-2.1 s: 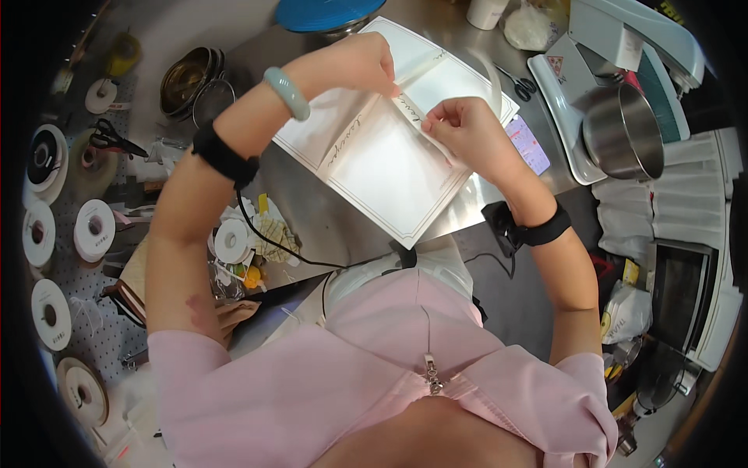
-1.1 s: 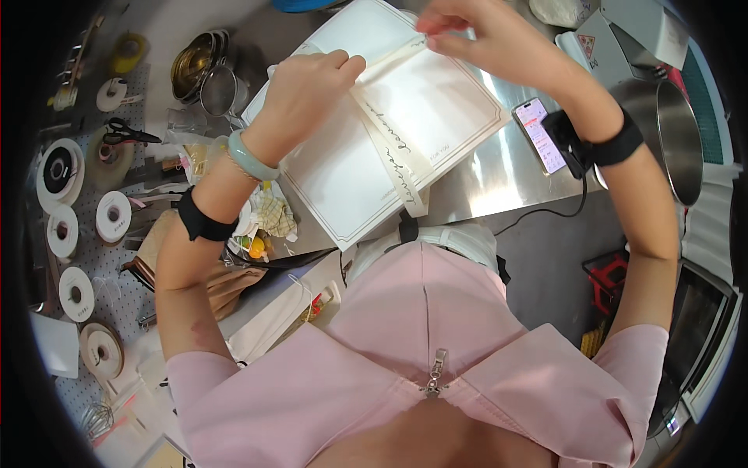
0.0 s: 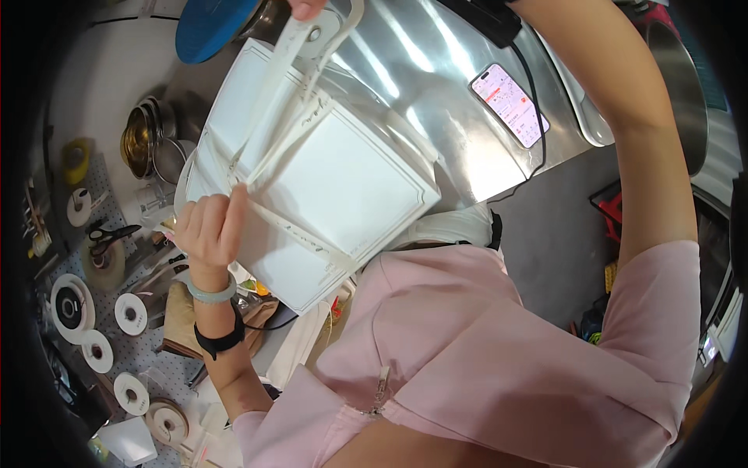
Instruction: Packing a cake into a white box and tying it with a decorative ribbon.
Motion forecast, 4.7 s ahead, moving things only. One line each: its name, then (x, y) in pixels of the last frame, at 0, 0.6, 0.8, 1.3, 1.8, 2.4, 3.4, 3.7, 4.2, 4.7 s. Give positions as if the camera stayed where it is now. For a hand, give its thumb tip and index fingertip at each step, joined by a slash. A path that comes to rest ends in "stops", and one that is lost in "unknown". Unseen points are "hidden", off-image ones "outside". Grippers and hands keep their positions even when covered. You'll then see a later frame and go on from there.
white cake box with clear sides: (304, 178) (289, 185) (291, 187) (283, 196) stops
cream ribbon with script lettering: (248, 183) (274, 176) (274, 175) (278, 180) (274, 178) (266, 181) (253, 189) (236, 189) (240, 183) (248, 180)
left hand: (231, 196)/(238, 182) (264, 195)/(262, 187) (274, 192)/(274, 184) (282, 188)/(276, 188) (271, 195)/(270, 193) (231, 229)/(238, 239) (219, 261)/(237, 283) (221, 211)/(226, 171) (236, 190)/(233, 148) (252, 185)/(240, 168)
right hand: (304, 33)/(315, 26) (351, 18)/(353, 11) (278, 87)/(241, 84) (280, 156)/(261, 155) (281, 132)/(279, 126) (287, 126)/(271, 128) (288, 123)/(274, 123) (267, 167)/(248, 166) (261, 184)/(257, 178) (243, 180)/(262, 178)

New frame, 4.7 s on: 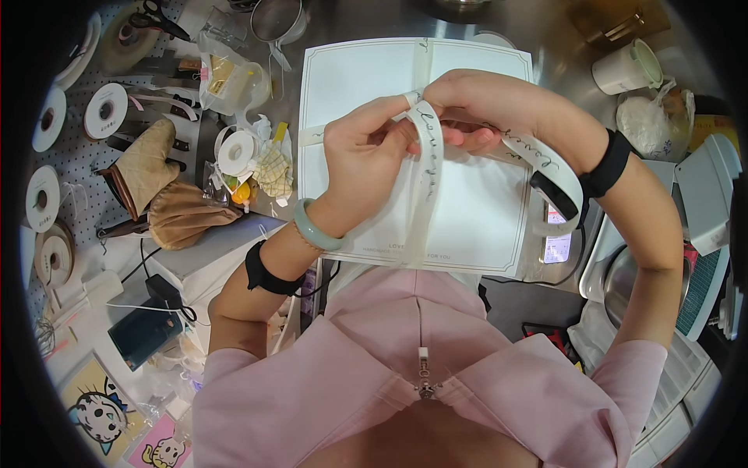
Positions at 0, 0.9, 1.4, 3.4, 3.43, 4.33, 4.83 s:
cream ribbon with script lettering: (423, 117) (421, 132) (424, 129) (423, 127) (424, 128) (427, 132) (431, 125)
left hand: (412, 122)/(420, 100) (370, 184)/(360, 172) (364, 196)/(351, 172) (356, 140)/(354, 132) (354, 141)/(354, 134) (326, 177)/(334, 160) (221, 177)/(216, 172)
right hand: (429, 115)/(446, 133) (496, 77)/(490, 78) (499, 98)/(507, 96) (491, 117)/(489, 121) (489, 116)/(490, 120) (510, 110)/(506, 96) (587, 167)/(586, 144)

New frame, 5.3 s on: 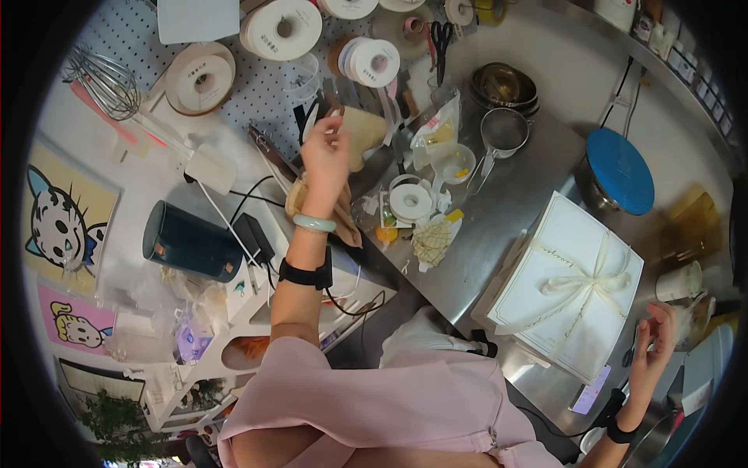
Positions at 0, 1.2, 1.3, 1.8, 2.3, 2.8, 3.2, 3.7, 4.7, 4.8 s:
cream ribbon with script lettering: (591, 281) (591, 281) (591, 281) (572, 272) (583, 280) stops
black-handled scissors: (631, 349) (631, 349) (632, 350) (629, 341) (639, 288) (634, 277) (634, 277) (635, 282) stops
left hand: (349, 129)/(343, 123) (511, 193)/(502, 190) (563, 221)/(559, 213) (616, 258)/(609, 248) (620, 250)/(618, 249) (622, 259)/(623, 256) (626, 263)/(623, 262) (628, 268)/(622, 267) (628, 264)/(632, 231) (627, 261)/(629, 224)
right hand: (648, 320)/(650, 311) (621, 367)/(625, 364) (625, 361)/(629, 356) (624, 353)/(630, 348) (617, 314)/(636, 286) (614, 303)/(631, 279) stops

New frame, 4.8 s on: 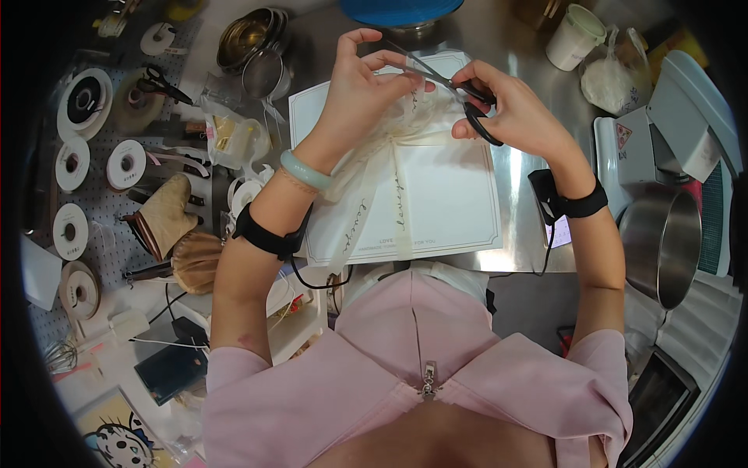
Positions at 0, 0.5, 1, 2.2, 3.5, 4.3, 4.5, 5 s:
cream ribbon with script lettering: (392, 137) (392, 138) (391, 137) (396, 131) (388, 139) (419, 143) (431, 145) (437, 144)
black-handled scissors: (456, 89) (446, 86) (446, 87) (574, 168) (516, 255) (480, 195) (476, 190) (467, 190)
left hand: (413, 78)/(383, 40) (407, 69)/(372, 40) (415, 75)/(381, 43) (332, 188)/(330, 169) (369, 187)/(376, 182) (414, 162)/(414, 161) (417, 161)/(418, 159) (422, 164)/(426, 159)
right hand: (449, 133)/(462, 88) (437, 125)/(449, 93) (440, 127)/(453, 94) (554, 180)/(569, 151) (489, 272)/(528, 221) (459, 249)/(498, 193) (454, 246)/(491, 192) (449, 236)/(482, 191)

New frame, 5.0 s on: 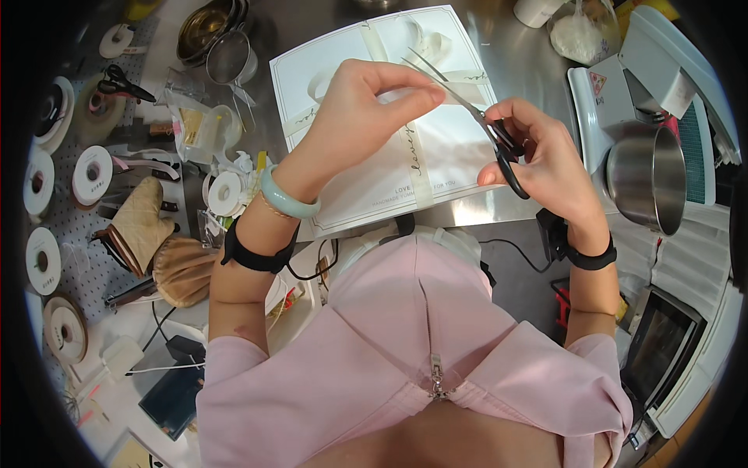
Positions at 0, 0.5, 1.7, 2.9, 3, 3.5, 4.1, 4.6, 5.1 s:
cream ribbon with script lettering: (444, 85) (449, 83) (366, 102) (357, 78) (362, 70) (351, 51) (371, 18) (389, 19) (388, 13)
black-handled scissors: (486, 124) (492, 127) (539, 71) stops
smartphone: (542, 150) (542, 150) (542, 150) (542, 150) (542, 150) (542, 150) (537, 178) (522, 179) (529, 275)
left hand: (439, 99)/(438, 98) (441, 102)/(438, 100) (380, 102)/(368, 84) (372, 76)/(344, 70) (375, 66)/(343, 57) (359, 36)/(336, 30) (381, 3)/outside (397, 13)/outside (400, 7)/outside
right hand: (473, 174)/(494, 129) (473, 171)/(494, 129) (473, 67)/(479, 47) (531, 75)/(536, 67) (541, 97)/(555, 83) (520, 157)/(535, 143) (523, 171)/(536, 171) (536, 177)/(520, 164) (486, 273)/(531, 231)

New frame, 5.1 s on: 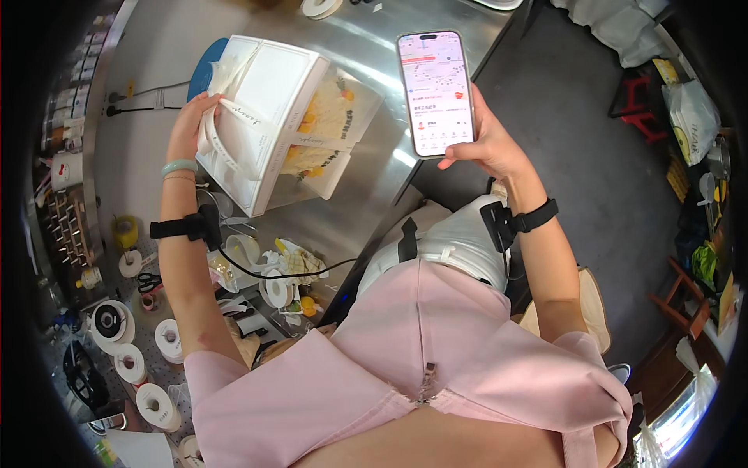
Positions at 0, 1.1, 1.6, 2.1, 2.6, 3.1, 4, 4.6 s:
smartphone: (436, 95) (446, 167) (488, 248) (475, 270) (480, 270) (474, 257) (490, 192) (433, 4)
left hand: (218, 94)/(215, 92) (204, 105)/(200, 103) (421, 240)/(413, 209) (426, 275)/(397, 250) (469, 249)/(424, 252) (459, 260)/(409, 241) (448, 208)/(425, 183) (433, 127)/(422, 117)
right hand: (447, 146)/(446, 75) (461, 175)/(437, 141) (496, 238)/(436, 185) (490, 257)/(435, 206) (484, 246)/(440, 209) (479, 234)/(437, 202) (482, 219)/(457, 142) (438, 50)/(443, 12)

